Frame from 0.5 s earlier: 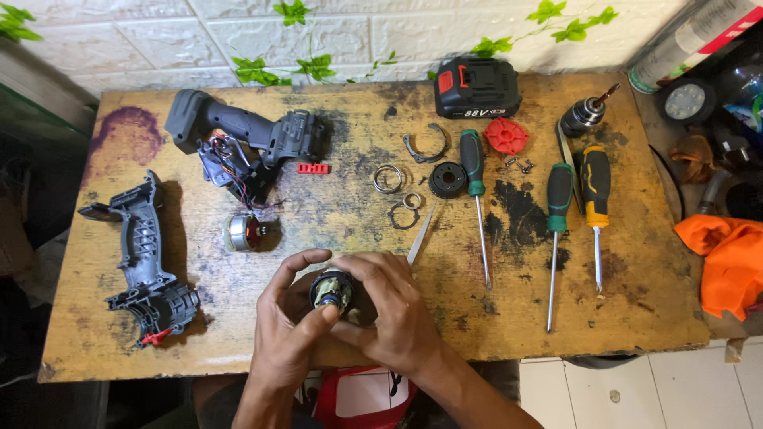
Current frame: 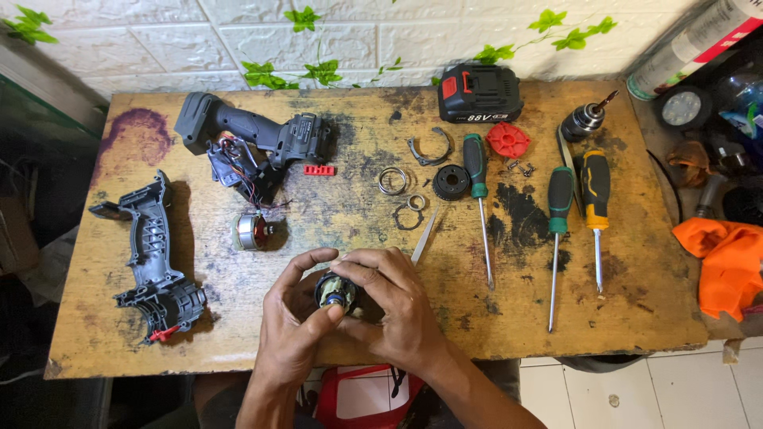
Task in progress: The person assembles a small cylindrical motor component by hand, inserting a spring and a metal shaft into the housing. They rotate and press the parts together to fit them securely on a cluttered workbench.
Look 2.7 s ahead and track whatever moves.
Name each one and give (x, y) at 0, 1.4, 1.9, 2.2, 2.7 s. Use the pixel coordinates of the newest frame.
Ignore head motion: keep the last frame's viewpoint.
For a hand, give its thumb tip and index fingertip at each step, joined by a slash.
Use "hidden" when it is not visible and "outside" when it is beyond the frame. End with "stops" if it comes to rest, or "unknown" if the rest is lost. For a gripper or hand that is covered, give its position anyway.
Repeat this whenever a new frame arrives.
black cylindrical gearbox assembly with metal shaft: (335, 293) (337, 298) (341, 301) (333, 311) (337, 323)
left hand: (342, 306)/(336, 254) (344, 313)/(334, 254) (353, 316)/(343, 252) (328, 331)/(332, 243) (334, 343)/(344, 247)
right hand: (328, 317)/(334, 265) (325, 325)/(339, 272) (341, 325)/(328, 277) (344, 365)/(324, 280) (310, 344)/(321, 309)

